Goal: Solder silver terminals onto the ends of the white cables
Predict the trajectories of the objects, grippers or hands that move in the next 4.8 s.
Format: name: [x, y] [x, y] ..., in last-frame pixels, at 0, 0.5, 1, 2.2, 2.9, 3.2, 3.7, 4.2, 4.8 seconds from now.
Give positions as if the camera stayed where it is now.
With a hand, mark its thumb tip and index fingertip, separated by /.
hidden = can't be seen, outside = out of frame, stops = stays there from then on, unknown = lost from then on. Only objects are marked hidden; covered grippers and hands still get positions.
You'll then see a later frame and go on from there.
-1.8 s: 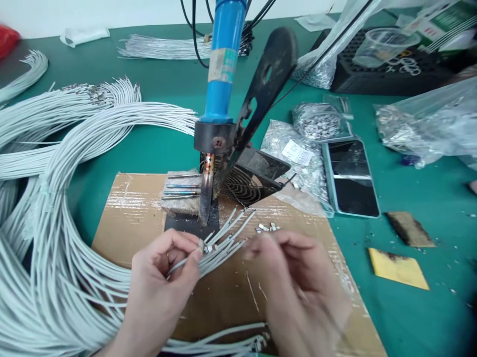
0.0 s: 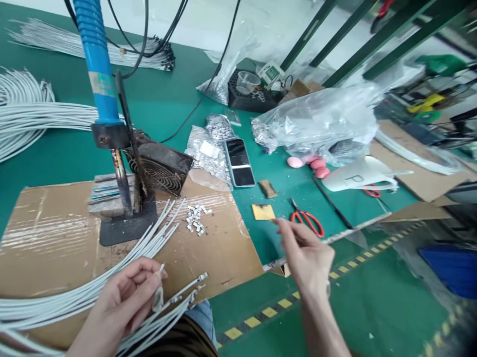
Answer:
red-handled scissors: [306, 219] [282, 267] [240, 355] [193, 350] [198, 348] [202, 351] [196, 349] [196, 353] [193, 355]
white cable with tape tag: [158, 279] [133, 339] outside [149, 332] [154, 330] [157, 333] [153, 324] [159, 325] [152, 324]
left hand: [168, 268]/[166, 276] [138, 322]/[146, 329] [144, 349]/[146, 347] [154, 320]/[164, 322] [160, 317]/[166, 335] [161, 325]/[166, 346] [156, 316]/[163, 332] [165, 316]/[159, 336] [160, 316]/[155, 333]

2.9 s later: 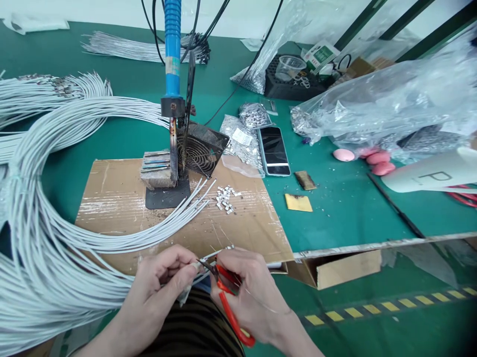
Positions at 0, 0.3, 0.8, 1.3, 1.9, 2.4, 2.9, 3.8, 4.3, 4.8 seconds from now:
red-handled scissors: [227, 294] [231, 296] [225, 294] [225, 296] [223, 294] [221, 292] [235, 297] [250, 277] [258, 268] [229, 264]
white cable with tape tag: [191, 270] [195, 270] [190, 267] [195, 266] [191, 263] [190, 263] [194, 268] [172, 247] [183, 243] [190, 255]
thin solder wire: [264, 305] [264, 306] [264, 308] [263, 310] [261, 308] [259, 307] hidden hidden hidden [253, 269]
left hand: [197, 260]/[200, 278] [199, 263]/[201, 284] [192, 263]/[197, 274] [201, 260]/[195, 276] [198, 257]/[192, 271] [195, 254]/[196, 274] [197, 260]/[196, 279] [173, 238]/[173, 253] [190, 236]/[185, 253] [198, 249]/[195, 267]
right hand: [219, 283]/[237, 287] [217, 297]/[237, 299] [216, 283]/[233, 288] [218, 284]/[232, 292] [212, 286]/[228, 294] [214, 277]/[230, 286] [213, 308]/[232, 316] unknown

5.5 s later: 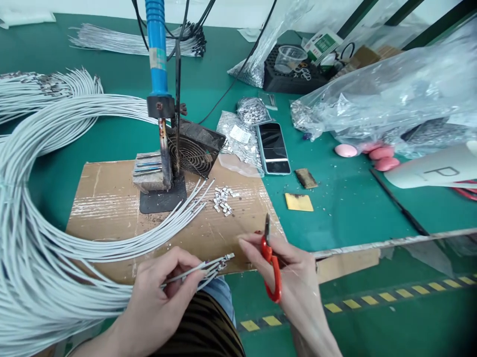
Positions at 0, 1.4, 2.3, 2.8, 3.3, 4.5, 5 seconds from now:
red-handled scissors: [271, 261] [245, 277] [243, 273] [238, 271] [230, 258] [223, 287] [232, 274]
white cable with tape tag: [192, 271] [198, 274] [199, 257] [194, 253] [197, 260] [188, 254] [190, 255]
left hand: [199, 270]/[199, 279] [200, 269]/[203, 284] [205, 246]/[202, 279] [200, 243]/[196, 260] [204, 250]/[196, 267] [193, 244]/[193, 261] [193, 246]/[195, 264]
right hand: [240, 243]/[240, 249] [204, 268]/[202, 275] [212, 251]/[207, 265] [207, 246]/[209, 265] [210, 232]/[223, 256] [202, 271]/[232, 285] [214, 259]/[239, 276]

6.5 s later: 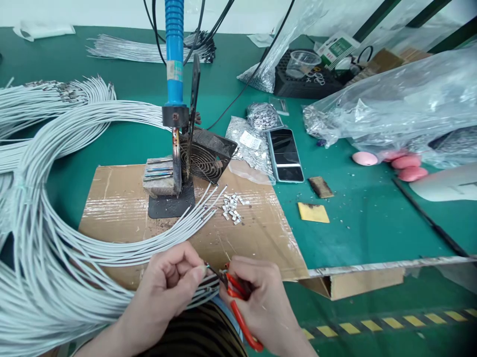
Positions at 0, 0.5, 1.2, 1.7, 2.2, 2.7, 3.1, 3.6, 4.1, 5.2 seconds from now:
red-handled scissors: [236, 299] [235, 287] [222, 294] [223, 293] [217, 291] [220, 288] [214, 289] [217, 292] [218, 292] [213, 288]
white cable with tape tag: [200, 269] [183, 269] [182, 272] [184, 277] [187, 271] [175, 268] [175, 270] [179, 273] [181, 275] [176, 264]
thin solder wire: hidden hidden hidden [257, 317] [246, 319] [246, 313] [246, 309] [248, 310] [250, 310] [245, 305]
left hand: [217, 278]/[204, 299] [193, 256]/[189, 279] [194, 258]/[188, 282] [194, 264]/[184, 284] [199, 258]/[195, 280] [186, 255]/[182, 277] [186, 255]/[182, 280] [189, 258]/[185, 282] [189, 261]/[185, 284] [186, 253]/[186, 270]
right hand: [233, 266]/[261, 291] [221, 262]/[245, 284] [216, 275]/[239, 292] [213, 271]/[233, 300] [213, 262]/[223, 300] [211, 260]/[232, 287] [207, 265]/[225, 292] [209, 265]/[227, 297] [209, 264]/[228, 295] [209, 267]/[228, 287]

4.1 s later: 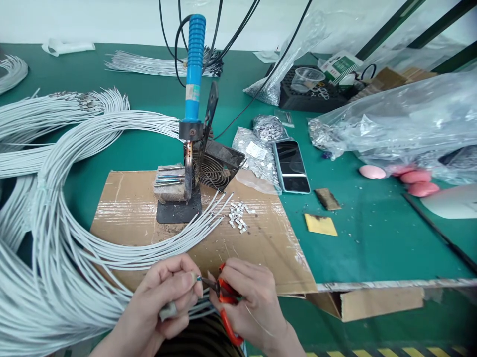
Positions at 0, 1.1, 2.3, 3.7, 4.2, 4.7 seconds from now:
red-handled scissors: [226, 300] [220, 296] [224, 296] hidden [382, 236] [382, 236]
white cable with tape tag: [192, 280] [187, 268] [193, 274] [162, 262] [182, 259] [190, 263]
thin solder wire: [258, 321] [253, 316] [256, 321] hidden hidden [251, 280]
left hand: [201, 266]/[195, 289] [198, 258]/[195, 276] [206, 263]/[200, 284] [175, 249]/[174, 258] [190, 246]/[181, 261] [197, 252]/[187, 268]

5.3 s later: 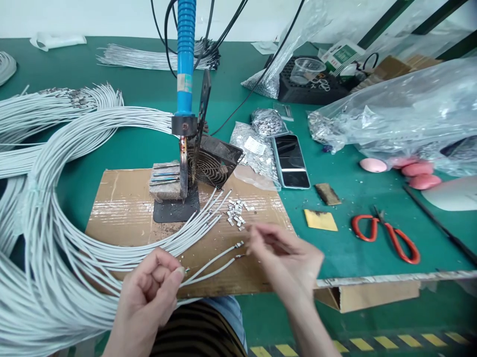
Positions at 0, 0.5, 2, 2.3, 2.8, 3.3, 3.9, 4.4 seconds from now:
red-handled scissors: [385, 233] [385, 233] [373, 239] [243, 331] [228, 329] [232, 330] [381, 282] [420, 247]
white cable with tape tag: [180, 273] [185, 266] [182, 266] [182, 273] [186, 281] [189, 283] [185, 279] [190, 263]
left hand: [193, 259]/[182, 279] [191, 256]/[183, 272] [189, 259]/[187, 264] [191, 268]/[187, 270] [193, 273]/[190, 279] [195, 275]/[193, 280] [193, 275]/[195, 283] [195, 258]/[188, 266]
right hand: [247, 232]/[241, 232] [200, 262]/[190, 261] [360, 227]/[364, 242] [215, 290]/[254, 319] [209, 289]/[244, 314] [213, 293]/[244, 315] [332, 242]/[342, 275] unknown

